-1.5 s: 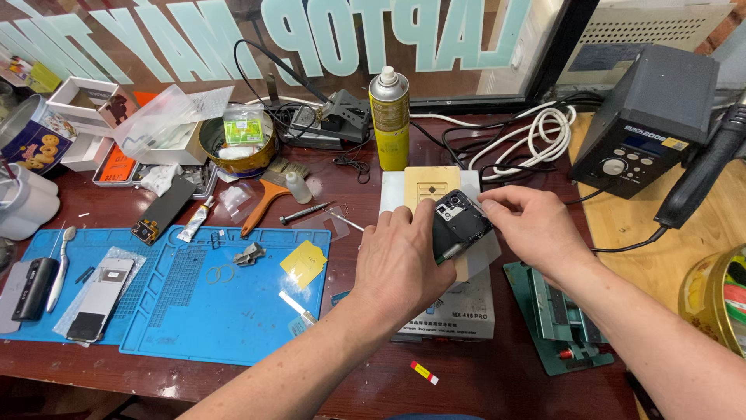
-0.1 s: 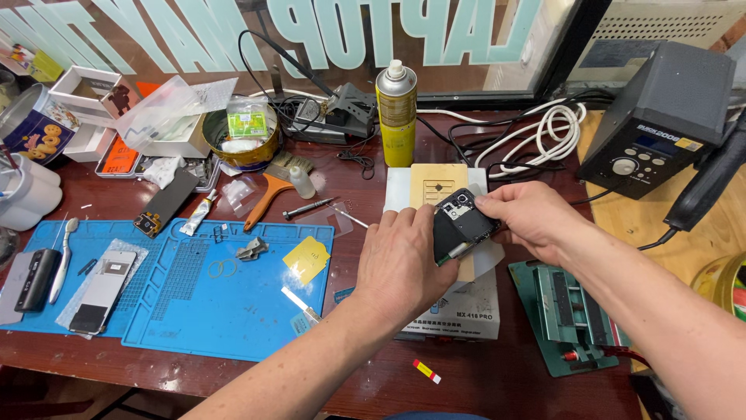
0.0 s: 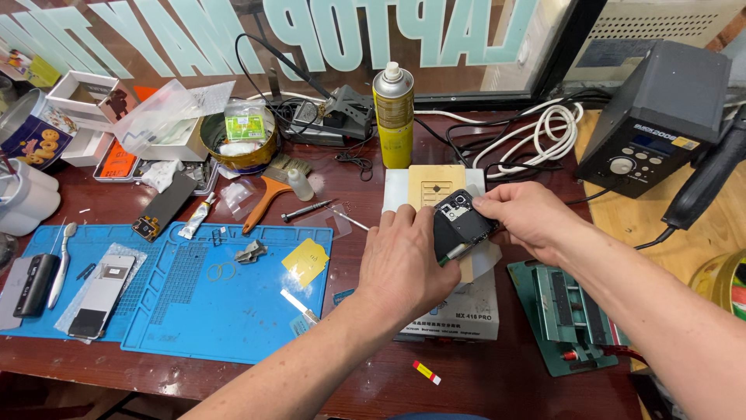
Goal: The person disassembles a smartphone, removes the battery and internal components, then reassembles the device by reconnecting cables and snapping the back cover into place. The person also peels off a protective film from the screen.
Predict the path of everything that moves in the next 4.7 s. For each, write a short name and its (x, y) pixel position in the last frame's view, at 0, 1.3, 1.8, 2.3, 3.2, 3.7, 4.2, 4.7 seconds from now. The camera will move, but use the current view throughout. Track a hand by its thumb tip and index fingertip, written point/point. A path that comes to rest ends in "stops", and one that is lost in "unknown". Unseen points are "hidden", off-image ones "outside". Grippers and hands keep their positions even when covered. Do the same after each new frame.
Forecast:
black phone midframe: (452, 230) (463, 224) (378, 208) (379, 210) (407, 221) (416, 218) (384, 212) (214, 210)
opened smartphone body with battery: (457, 247) (466, 238) (435, 245) (441, 244) (453, 247) stops
left hand: (450, 264)/(428, 219) (472, 250)/(442, 221) (383, 162)/(396, 189) (357, 158)/(414, 177) (385, 166)/(449, 196) (388, 159)/(461, 188) (350, 155)/(425, 172) (171, 176)/(235, 173)
right hand: (477, 201)/(474, 211) (480, 199)/(476, 211) (484, 197)/(480, 205) (481, 199)/(475, 207) (453, 168)/(448, 148) (455, 170)/(447, 145) (471, 116)/(452, 124) (335, 224)/(331, 218)

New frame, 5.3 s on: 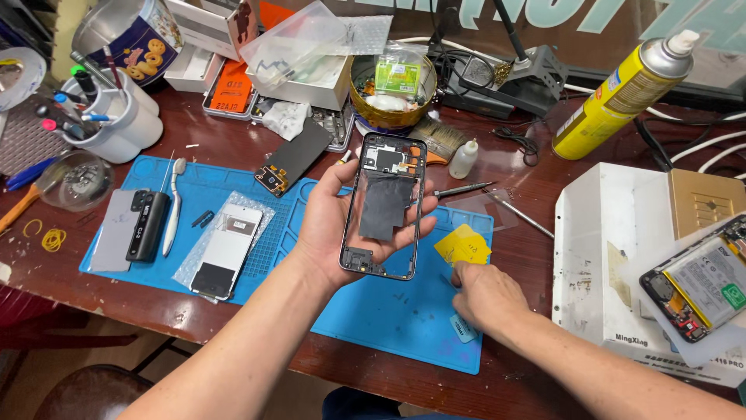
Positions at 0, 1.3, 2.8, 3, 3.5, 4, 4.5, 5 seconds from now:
black phone midframe: (385, 205) (395, 199) (480, 208) (485, 207) (495, 207) (496, 207) (495, 202) (487, 207)
silver precision knife: (521, 215) (487, 230) (685, 146) (689, 152) (695, 155) (677, 160) (680, 155) (697, 133)
flat metal pry strip: (462, 283) (463, 314) stops
left hand: (358, 159)/(418, 166) (365, 146)/(432, 157) (446, 142)/(532, 156) (451, 143)/(538, 152) (458, 144)/(547, 151) (458, 146)/(550, 154) (455, 141)/(547, 151) (457, 136)/(547, 160)
right hand: (464, 293)/(459, 279) (498, 221)/(478, 210) (567, 130)/(573, 124) (569, 130)/(576, 127) (574, 130)/(581, 127) (573, 130)/(581, 134) (583, 130)/(583, 129) (599, 130)/(592, 127)

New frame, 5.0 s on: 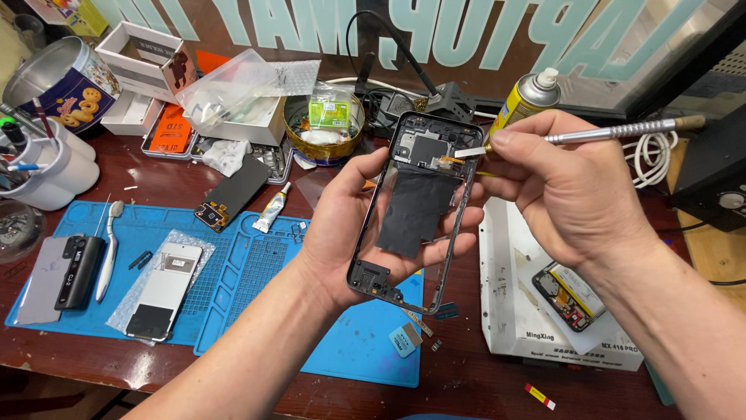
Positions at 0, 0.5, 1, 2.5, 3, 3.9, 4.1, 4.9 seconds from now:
black phone midframe: (416, 212) (417, 212) (414, 215) (405, 215) (411, 220) (375, 218) (356, 216) (368, 202)
silver precision knife: (582, 136) (586, 136) (583, 136) (548, 85) (463, 139) (488, 126) (429, 205) hidden
left hand: (385, 146)/(465, 166) (389, 144)/(467, 169) (386, 149)/(466, 171) (376, 158)/(441, 177) (394, 167)/(431, 192) (341, 169)/(403, 174) (316, 169)/(385, 174) (342, 154)/(399, 174)
right hand: (508, 136)/(503, 134) (507, 137)/(503, 135) (506, 139)/(502, 135) (499, 143)/(480, 121) (436, 176)/(436, 171) (458, 157)/(461, 165) (423, 214)/(423, 223) (410, 235)/(425, 237)

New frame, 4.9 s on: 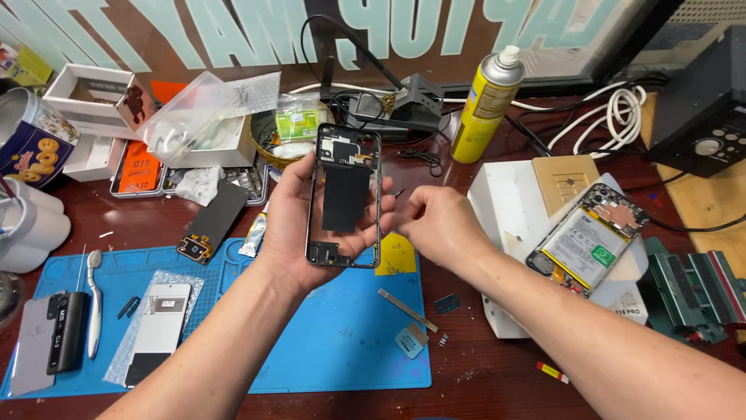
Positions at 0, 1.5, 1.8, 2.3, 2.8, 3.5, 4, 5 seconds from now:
black phone midframe: (345, 196) (486, 201) (487, 204) stops
left hand: (311, 151)/(372, 164) (457, 152)/(506, 182) (459, 155)/(508, 191) (459, 161)/(508, 193) (462, 162)/(510, 196) stops
right hand: (395, 223)/(410, 222) (625, 193)/(607, 192) (606, 206)/(598, 208) (600, 206)/(597, 208) (604, 206)/(599, 206) (605, 205)/(598, 203) (597, 228)/(585, 199) (599, 227)/(582, 200)

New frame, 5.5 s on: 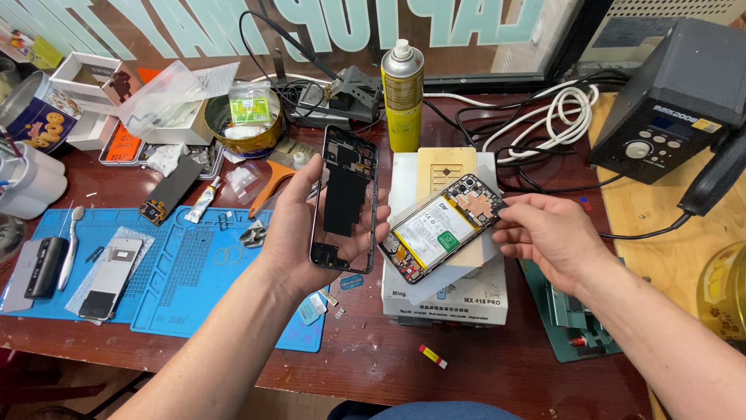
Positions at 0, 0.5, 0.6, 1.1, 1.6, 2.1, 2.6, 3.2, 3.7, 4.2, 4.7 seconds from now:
black phone midframe: (345, 199) (344, 198) (344, 198) (347, 200) (349, 201) (370, 193) (401, 169) (388, 184) (368, 196) (396, 201) (474, 208)
opened smartphone body with battery: (442, 229) (442, 227) (442, 227) (442, 229) (442, 228) (442, 227) (442, 227) (438, 226) (443, 228) (445, 228) (468, 232)
left hand: (314, 153)/(366, 186) (314, 152)/(366, 184) (314, 153)/(365, 182) (318, 155)/(366, 183) (320, 155)/(369, 186) (364, 152)/(390, 183) (422, 177)/(382, 159) (404, 195)/(366, 170) (383, 209)/(351, 189) (413, 219)/(377, 182) (484, 239)/(456, 188)
right hand: (504, 212)/(498, 211) (509, 205)/(501, 207) (509, 205)/(500, 207) (514, 199)/(503, 209) (510, 203)/(504, 207) (518, 190)/(508, 204) (506, 188)/(501, 197) (488, 197)/(494, 202) (508, 194)/(510, 204) (507, 205)/(501, 206) (508, 174)/(496, 198)

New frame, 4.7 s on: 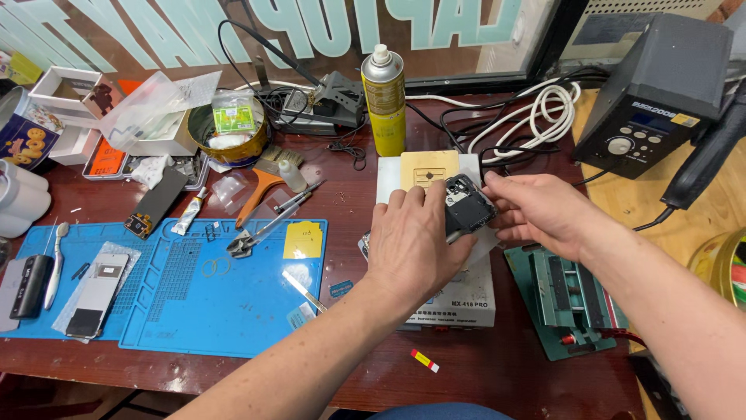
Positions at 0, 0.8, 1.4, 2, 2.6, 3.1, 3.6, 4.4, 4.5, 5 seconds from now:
black phone midframe: (459, 212) (456, 213) (452, 213) (453, 218) (444, 221) (431, 235) (432, 236) (432, 233) (430, 231) (441, 213)
opened smartphone body with battery: (453, 237) (451, 237) (451, 236) (448, 238) (446, 230) (423, 242) (424, 244) (424, 242) (423, 240) (425, 221)
left hand: (471, 242)/(441, 193) (469, 247)/(433, 203) (474, 238)/(431, 208) (477, 244)/(429, 194) (456, 223)/(420, 190) (371, 243)/(378, 259) (368, 245)/(377, 249) (388, 253)/(377, 243) (386, 247)/(378, 237) (362, 223)/(380, 235)
right hand: (494, 176)/(483, 200) (486, 189)/(477, 201) (480, 197)/(480, 208) (462, 177)/(469, 193) (457, 178)/(468, 193) (477, 193)/(477, 201) (478, 192)/(479, 198) (473, 195)/(466, 176) (475, 199)/(470, 177) (491, 195)/(479, 181)

